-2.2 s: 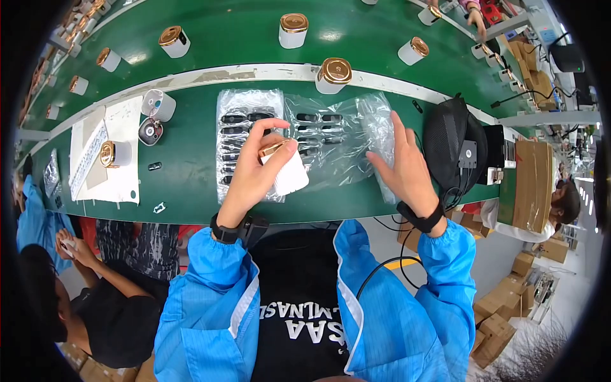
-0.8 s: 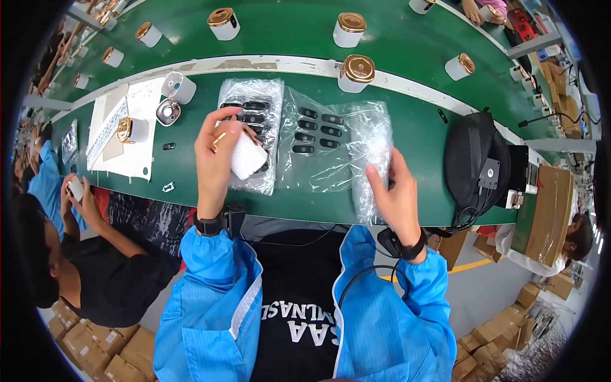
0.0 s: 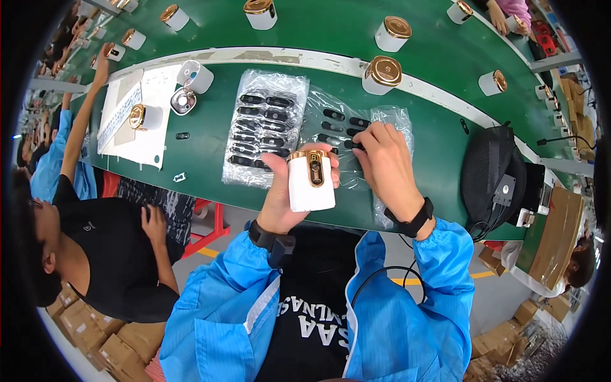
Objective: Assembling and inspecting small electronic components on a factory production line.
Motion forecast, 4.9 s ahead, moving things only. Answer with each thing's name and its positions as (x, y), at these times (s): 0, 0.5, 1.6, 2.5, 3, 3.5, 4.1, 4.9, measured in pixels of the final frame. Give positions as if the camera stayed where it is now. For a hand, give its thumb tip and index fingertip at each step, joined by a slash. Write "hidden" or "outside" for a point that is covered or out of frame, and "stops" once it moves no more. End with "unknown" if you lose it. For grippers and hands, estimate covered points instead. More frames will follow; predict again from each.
white device with gold lid: (311, 180) (320, 192) (440, 116) stops
white device with gold lid: (381, 75) (381, 75) (381, 75) (343, 126) (336, 130) (338, 141) (354, 169) (351, 173)
black oval panel: (354, 145) (357, 142) (353, 143) (366, 146) (360, 147) (380, 146) (377, 175) (391, 181)
left hand: (254, 154)/(328, 144) (279, 145)/(347, 140) (394, 198)/(401, 185) (309, 97)/(345, 99) (311, 100)/(345, 101) (312, 104)/(353, 109) (328, 121)/(374, 130) (321, 131)/(359, 131)
right hand: (363, 152)/(360, 141) (367, 151)/(365, 137) (438, 98)/(454, 76) (369, 158)/(367, 145) (368, 152)/(370, 146) (394, 161)/(396, 155) (375, 173)/(377, 159) (362, 201)/(377, 183)

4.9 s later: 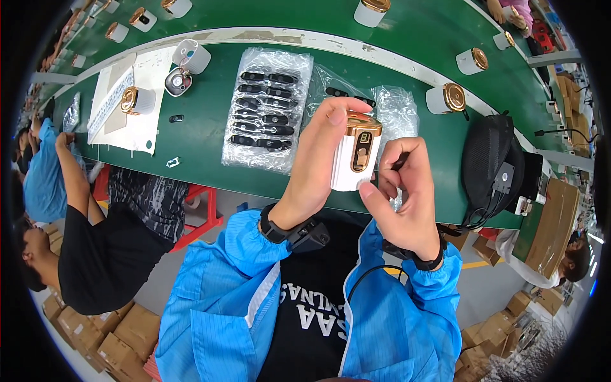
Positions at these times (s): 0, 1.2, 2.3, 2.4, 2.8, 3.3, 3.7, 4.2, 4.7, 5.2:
white device with gold lid: (355, 153) (355, 159) (354, 160) (354, 160) (355, 161) (355, 163) (352, 164) (352, 165) (346, 164) (357, 170)
black oval panel: (401, 159) hidden hidden hidden hidden hidden hidden (406, 169) (393, 158) (364, 172)
left hand: (329, 106)/(366, 109) (346, 130)/(366, 114) unknown
right hand: (370, 181)/(386, 162) (362, 195)/(386, 170) (356, 193)/(381, 172) (356, 192)/(381, 172) (356, 193)/(383, 175) (355, 197)/(380, 175) (358, 194)/(379, 173) (409, 169)/(402, 152) (400, 158)/(394, 141) (372, 178)/(371, 162)

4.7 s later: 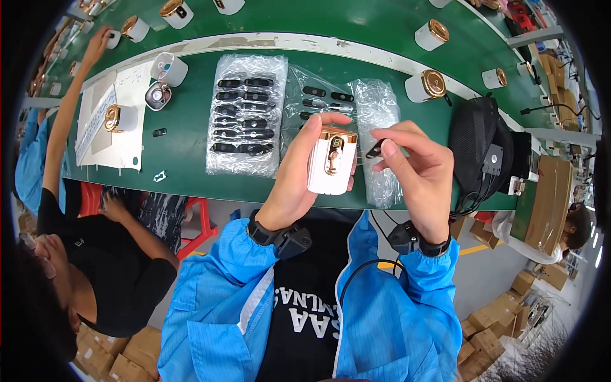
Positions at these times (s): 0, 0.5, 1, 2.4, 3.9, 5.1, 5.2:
white device with gold lid: (331, 160) (341, 166) (342, 167) (346, 176) (350, 161) (344, 159) (343, 160)
black oval panel: (376, 149) (345, 166) (348, 166) (349, 173) (364, 168) (358, 174) (358, 176)
left hand: (308, 116)/(349, 120) (328, 123)/(353, 123) (329, 123)/(356, 123) (336, 130)/(358, 124) (352, 180)/(348, 115) stops
right hand: (383, 149)/(375, 132) (357, 171)/(353, 155) (358, 164)/(354, 147) (361, 165)/(360, 139) (362, 154)/(360, 125) (362, 163)/(357, 132) (363, 164)/(358, 133)

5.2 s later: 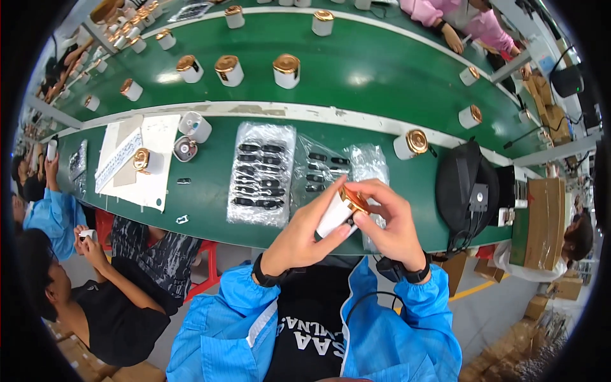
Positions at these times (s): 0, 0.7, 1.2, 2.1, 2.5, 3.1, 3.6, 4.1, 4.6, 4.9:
white device with gold lid: (411, 144) (411, 144) (411, 144) (411, 144) (411, 144) (411, 144) (411, 144) (411, 144) (411, 144) (402, 165)
white device with gold lid: (341, 211) (318, 216) hidden (380, 79) (357, 49) (332, 31) (366, 38) stops
black oval panel: (350, 221) (451, 148) hidden (379, 86) (376, 73) (371, 55) (367, 40) stops
left hand: (347, 228)/(342, 174) (338, 228)/(328, 173) (336, 212)/(343, 183) (339, 238)/(349, 220) (333, 240)/(342, 222) (329, 242)/(337, 224) (332, 250)/(341, 230) (332, 233)/(344, 211) (332, 232)/(341, 212) (339, 232)/(349, 213)
right hand: (356, 213)/(351, 189) (341, 216)/(337, 186) unknown

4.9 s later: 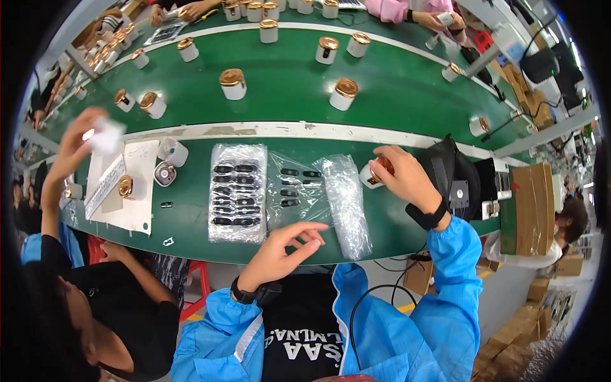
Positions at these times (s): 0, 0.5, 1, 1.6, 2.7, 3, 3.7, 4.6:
white device with gold lid: (375, 173) (384, 143) outside hidden hidden hidden hidden hidden
white device with gold lid: (153, 104) (153, 104) (153, 104) (153, 104) (321, 213) (300, 185) (303, 153) (320, 201)
black oval panel: (311, 182) (311, 182) (311, 182) (311, 182) (311, 182) (311, 182) (312, 184) (319, 195)
left hand: (315, 244)/(324, 225) (315, 247)/(325, 232) (316, 242)/(323, 229) (319, 240)/(328, 225) (236, 193)/(285, 181) (236, 168)/(275, 159) (264, 139)/(288, 139) (252, 180)/(296, 167)
right hand: (373, 167)/(377, 154) (392, 143)/(396, 124) unknown

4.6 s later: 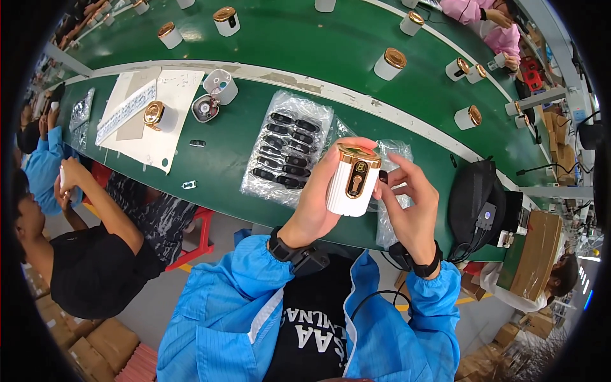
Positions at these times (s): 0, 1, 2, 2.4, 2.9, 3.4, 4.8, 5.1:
white device with gold lid: (353, 180) (349, 185) (335, 180) (300, 174) (272, 178) (267, 178) (346, 135) (381, 81)
black oval panel: (383, 178) (362, 190) (349, 187) hidden hidden hidden (375, 140) (387, 89)
left hand: (325, 142)/(373, 143) (333, 149)/(365, 149) (333, 176)/(342, 144) (321, 185)/(316, 138) (309, 188)/(299, 130) (304, 185)/(297, 129) (300, 175)/(305, 129) (150, 265)/(328, 197)
right hand: (381, 185)/(386, 166) (371, 191)/(368, 176) (351, 180)/(341, 148) (329, 165)/(324, 140) (311, 160)/(301, 135) (308, 162)/(298, 136) (381, 132)/(376, 100) (391, 80)/(393, 59)

